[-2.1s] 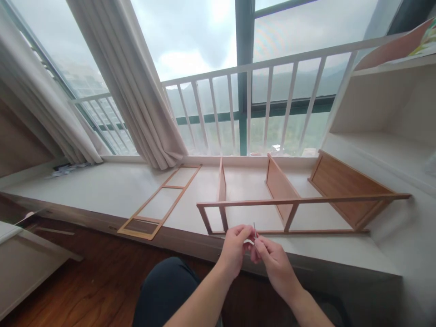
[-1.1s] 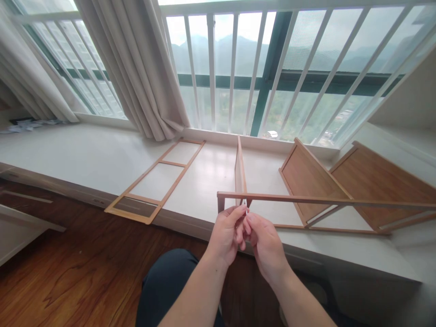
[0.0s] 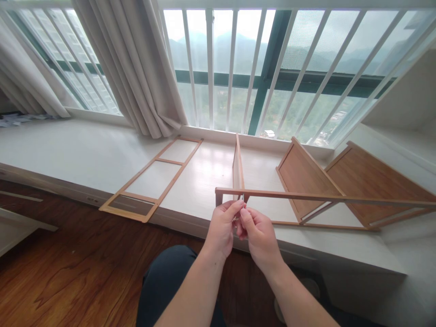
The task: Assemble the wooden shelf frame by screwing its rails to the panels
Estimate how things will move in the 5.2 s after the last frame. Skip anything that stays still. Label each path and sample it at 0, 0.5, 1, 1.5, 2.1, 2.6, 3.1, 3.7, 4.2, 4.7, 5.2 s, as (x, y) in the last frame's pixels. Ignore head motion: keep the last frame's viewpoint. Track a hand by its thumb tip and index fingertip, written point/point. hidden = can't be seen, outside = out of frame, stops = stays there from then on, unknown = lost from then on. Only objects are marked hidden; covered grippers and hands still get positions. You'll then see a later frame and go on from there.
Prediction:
small metal hex key: (243, 202) (243, 201) (242, 198) (243, 198) (243, 198) (240, 232) (236, 228) stops
left hand: (245, 201)/(245, 210) (246, 200)/(245, 204) (244, 198)/(244, 202) (244, 197)/(245, 202) (245, 199)/(245, 205) (230, 227)/(231, 234) (230, 226)/(232, 214) (231, 228)/(232, 215) stops
right hand: (242, 208)/(243, 230) (244, 208)/(243, 225) (242, 206)/(242, 222) (243, 205)/(244, 221) (241, 207)/(240, 222) (240, 236)/(246, 253) (235, 232)/(238, 246) (236, 230)/(238, 244) stops

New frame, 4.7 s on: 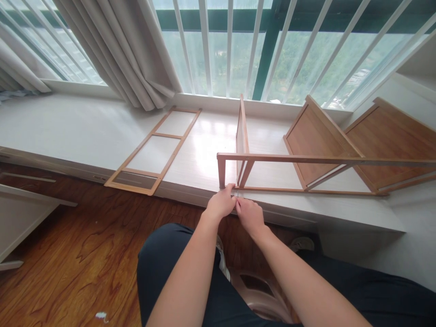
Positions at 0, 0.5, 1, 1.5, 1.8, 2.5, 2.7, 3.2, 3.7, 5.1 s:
wooden shelf frame with three panels: (317, 153) (317, 153) (317, 153) (317, 153) (317, 153) (317, 153) (317, 153) (324, 155) (340, 148) (315, 136)
small metal hex key: (236, 198) (238, 196) (237, 195) (237, 194) (238, 195) (237, 195) (236, 199) (268, 234) (368, 218) hidden
left hand: (234, 198)/(235, 186) (235, 198)/(235, 186) (235, 197)/(235, 185) (235, 197)/(235, 185) (235, 197)/(235, 185) (235, 197)/(235, 185) (236, 196)/(235, 185) (241, 185)/(240, 181) (247, 174)/(244, 182) unknown
right hand: (237, 201)/(237, 208) (238, 199)/(238, 210) (237, 200)/(236, 207) (237, 200)/(236, 206) (238, 200)/(236, 208) (237, 199)/(237, 207) (235, 202)/(237, 208) (269, 240)/(274, 253) (366, 227)/(349, 225) unknown

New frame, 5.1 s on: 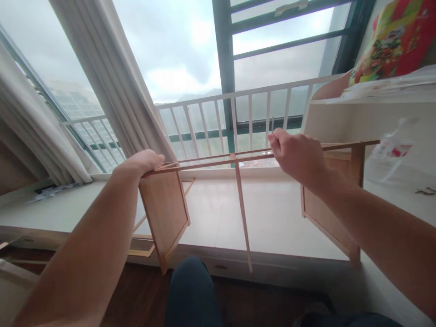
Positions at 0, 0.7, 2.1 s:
wooden shelf frame with three panels: (242, 198) (255, 218) (258, 208)
small metal hex key: (272, 126) (273, 156) (268, 162)
right hand: (272, 138)/(276, 145) (271, 160)/(279, 170) (267, 166)/(270, 171)

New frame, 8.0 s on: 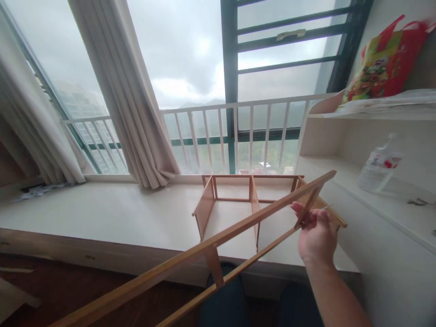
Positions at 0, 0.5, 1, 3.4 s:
ladder-shaped wooden side frame: (213, 263) (255, 293) (265, 275) (262, 225)
small metal hex key: (327, 208) (405, 263) hidden hidden
right hand: (322, 208)/(314, 217) (410, 272)/(391, 279) (409, 275)/(393, 281) (345, 230)/(339, 233)

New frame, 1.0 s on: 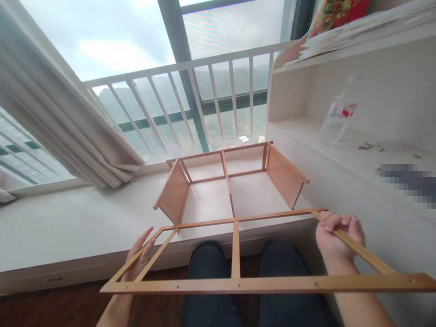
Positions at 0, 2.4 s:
ladder-shaped wooden side frame: (236, 253) (235, 201)
left hand: (157, 239)/(154, 231) (172, 212)/(170, 209)
right hand: (356, 218)/(344, 225) (307, 187)/(302, 191)

